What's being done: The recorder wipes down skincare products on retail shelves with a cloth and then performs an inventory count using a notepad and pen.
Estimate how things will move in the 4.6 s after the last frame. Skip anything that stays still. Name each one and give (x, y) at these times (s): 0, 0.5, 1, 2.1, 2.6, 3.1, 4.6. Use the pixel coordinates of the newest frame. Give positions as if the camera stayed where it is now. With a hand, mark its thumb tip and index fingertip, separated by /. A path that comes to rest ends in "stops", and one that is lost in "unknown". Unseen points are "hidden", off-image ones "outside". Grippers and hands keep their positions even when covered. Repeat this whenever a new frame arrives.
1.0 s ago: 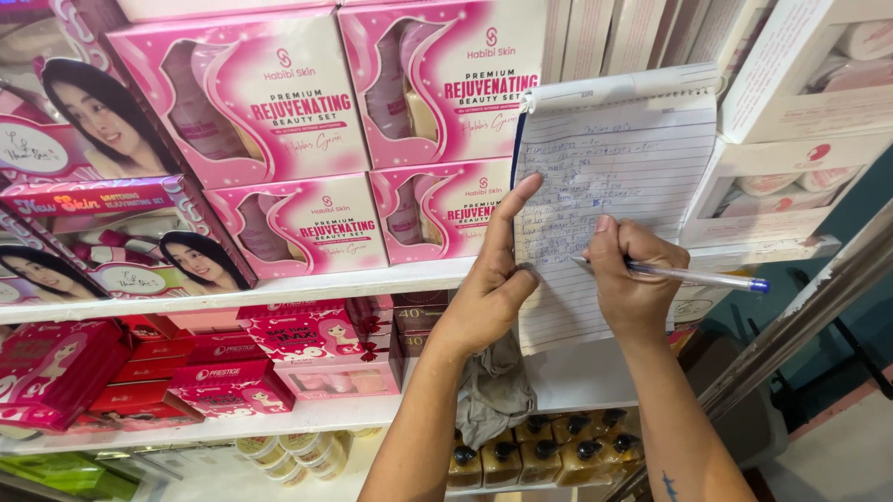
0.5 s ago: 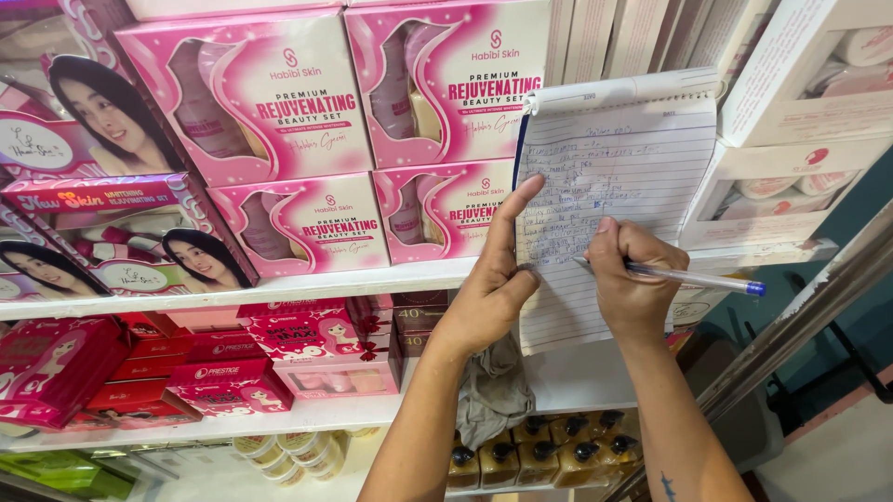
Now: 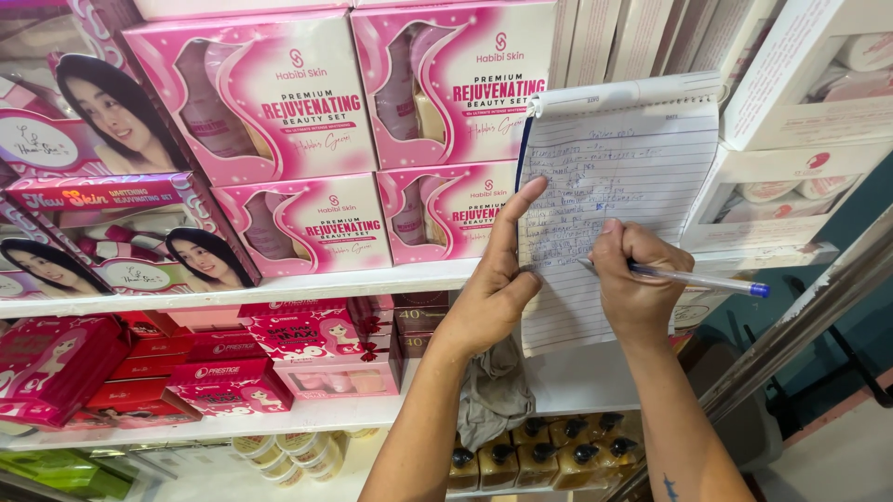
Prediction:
blue ballpoint pen: (675, 276) (677, 277) (682, 275) (683, 274) (685, 275) (703, 274) (707, 270)
right hand: (608, 222)/(620, 269) (612, 225)/(624, 271) (616, 223)/(625, 268) (617, 222)/(622, 264) (621, 223)/(630, 267) (636, 223)/(642, 270) (637, 222)/(644, 268)

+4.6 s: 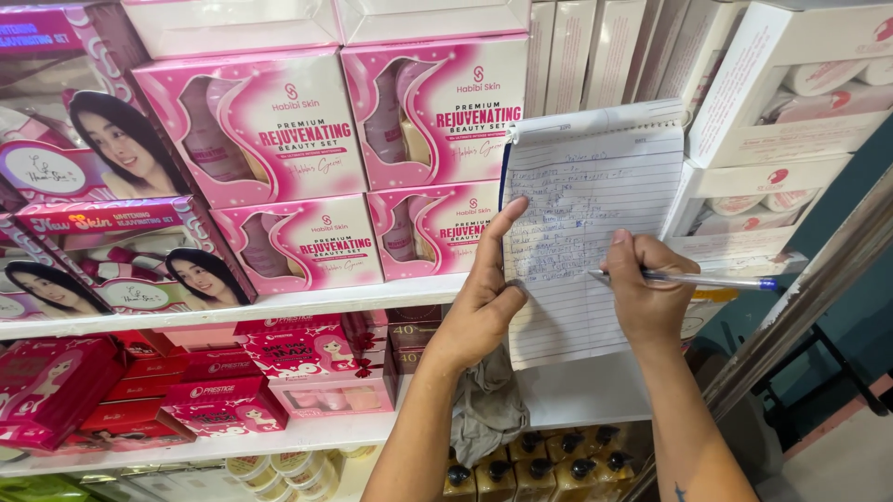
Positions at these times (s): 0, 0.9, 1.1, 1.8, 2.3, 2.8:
blue ballpoint pen: (684, 278) (668, 292) (682, 279) (674, 289) (656, 294) (700, 279)
right hand: (616, 234)/(625, 277) (606, 236)/(627, 277) (614, 234)/(625, 275) (614, 249)/(610, 247) (592, 255)/(590, 251) (654, 222)/(641, 223)

